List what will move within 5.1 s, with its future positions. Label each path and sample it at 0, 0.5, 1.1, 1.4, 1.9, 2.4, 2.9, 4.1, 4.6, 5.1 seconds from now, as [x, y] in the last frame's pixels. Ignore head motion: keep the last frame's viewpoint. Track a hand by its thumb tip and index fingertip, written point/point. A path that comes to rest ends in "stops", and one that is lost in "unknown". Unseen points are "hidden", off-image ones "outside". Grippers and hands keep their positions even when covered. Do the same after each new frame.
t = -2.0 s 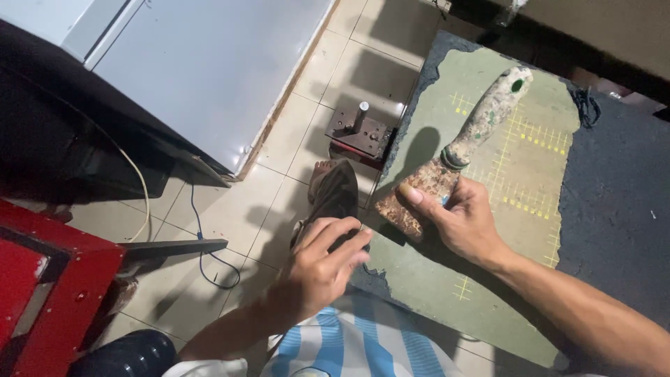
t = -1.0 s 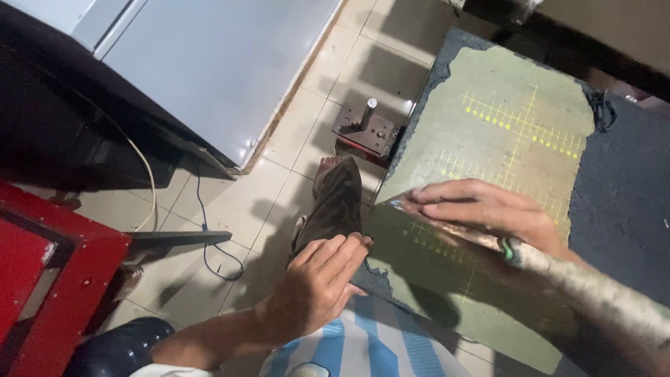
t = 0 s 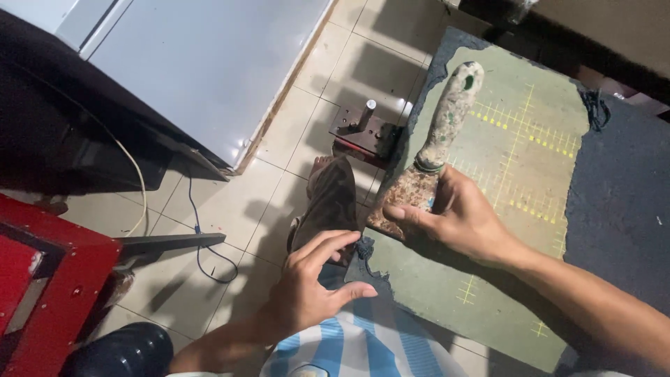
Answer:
rusty putty knife with paint-stained handle: [432, 156] [403, 155] [403, 154] [404, 154] [405, 161] [409, 163] [413, 165] [416, 159] [392, 154] [385, 153]
left hand: [374, 293]/[360, 236] [374, 292]/[358, 238] [375, 289]/[357, 241] [376, 290]/[356, 240] [375, 288]/[357, 241] [345, 237]/[328, 203] [374, 216]/[362, 221] [368, 209]/[358, 209] [377, 218]/[368, 206] [368, 206]/[356, 202]
right hand: [394, 215]/[409, 198] [385, 213]/[405, 206] [383, 211]/[388, 196] [385, 210]/[390, 194] [382, 218]/[382, 202] [371, 221]/[388, 207] [372, 218]/[394, 203] [390, 236]/[410, 222] [383, 230]/[395, 219] [384, 227]/[394, 221]

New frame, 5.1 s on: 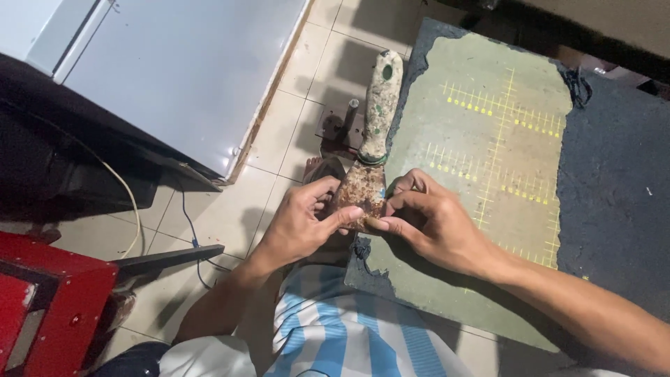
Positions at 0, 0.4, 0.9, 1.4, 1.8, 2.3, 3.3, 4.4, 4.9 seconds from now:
rusty putty knife with paint-stained handle: [373, 150] [371, 154] [365, 154] [361, 156] [356, 156] [356, 158] [526, 238] [465, 253] [464, 250]
left hand: [361, 205]/[348, 202] [358, 217]/[345, 218] [354, 214]/[343, 216] [356, 218]/[346, 218] [352, 219]/[339, 222] [348, 220]/[334, 227] [393, 263]/[402, 185] [367, 251]/[363, 230] [363, 250]/[361, 228]
right hand: [379, 224]/[388, 217] [377, 226]/[387, 223] [375, 224]/[386, 225] [373, 223]/[385, 226] [370, 223]/[382, 224] [369, 224]/[382, 227] [467, 245]/[431, 219] [415, 253]/[388, 237] [415, 249]/[387, 234]

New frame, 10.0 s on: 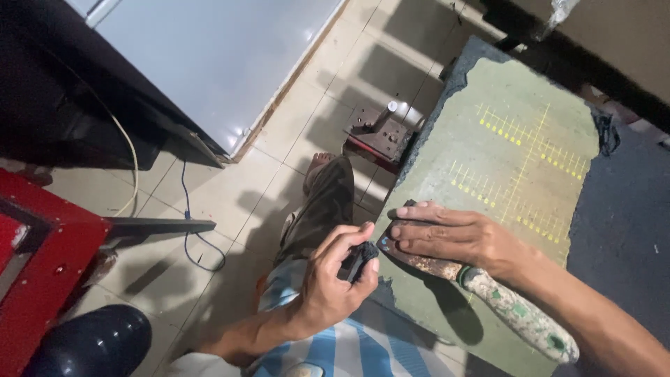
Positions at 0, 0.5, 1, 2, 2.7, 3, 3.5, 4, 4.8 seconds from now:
rusty putty knife with paint-stained handle: [473, 280] [470, 277] [465, 279] [462, 284] [544, 292] [596, 206] [447, 183] [444, 184] [450, 186]
left hand: [374, 260]/[372, 230] [375, 258]/[372, 230] [376, 259]/[373, 231] [377, 264]/[373, 230] [380, 262]/[375, 246] [376, 260]/[373, 250] [372, 284]/[370, 249] [368, 271]/[364, 245] [370, 273]/[364, 250]
right hand: [423, 264]/[399, 242] [419, 263]/[393, 242] [415, 265]/[389, 240] [418, 264]/[388, 242] [465, 242]/[464, 222] [504, 224]/[503, 234] [410, 233]/[440, 240] [412, 229]/[440, 239] [416, 228]/[439, 240]

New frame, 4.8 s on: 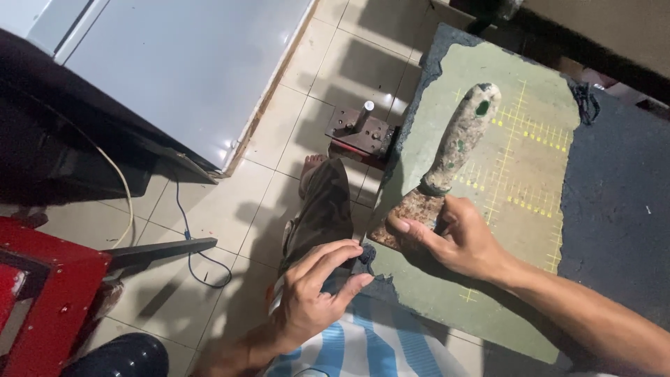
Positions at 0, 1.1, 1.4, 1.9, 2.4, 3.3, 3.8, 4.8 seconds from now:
rusty putty knife with paint-stained handle: [439, 177] [434, 180] [437, 184] [438, 180] [446, 179] [443, 188] [436, 186] [510, 296]
left hand: [369, 274]/[361, 252] [369, 274]/[361, 252] [369, 273]/[358, 249] [367, 271]/[359, 247] [366, 271]/[357, 245] [368, 257]/[359, 244] [368, 260]/[363, 242] [373, 267]/[377, 255]
right hand: [411, 222]/[434, 231] [404, 228]/[424, 241] [411, 235]/[440, 242] [407, 228]/[431, 239] [412, 230]/[429, 237] [418, 238]/[446, 245] [413, 236]/[425, 245] [444, 285]/[426, 269]

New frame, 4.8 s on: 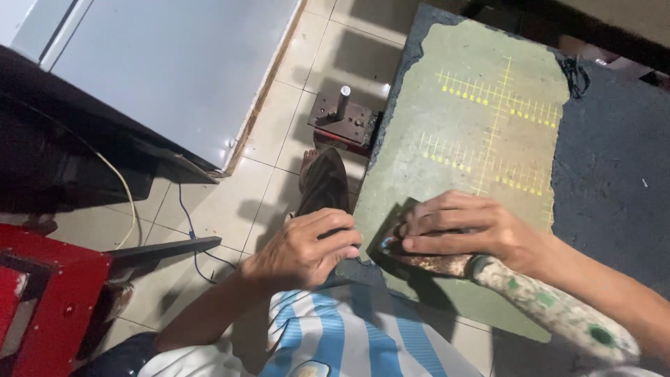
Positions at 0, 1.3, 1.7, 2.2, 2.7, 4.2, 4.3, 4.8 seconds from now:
rusty putty knife with paint-stained handle: [488, 271] [463, 256] [470, 254] [455, 256] [458, 258] [459, 246] [456, 245] [454, 242]
left hand: [358, 252]/[363, 240] [358, 249]/[354, 240] [353, 247]/[353, 237] [353, 243]/[354, 234] [352, 242]/[356, 228] [350, 243]/[353, 224] stops
right hand: [422, 264]/[406, 249] [394, 246]/[391, 239] [406, 244]/[400, 236] [383, 236]/[383, 236] [387, 245]/[383, 238] [401, 244]/[391, 232] [395, 241]/[385, 233] [391, 241]/[383, 235]

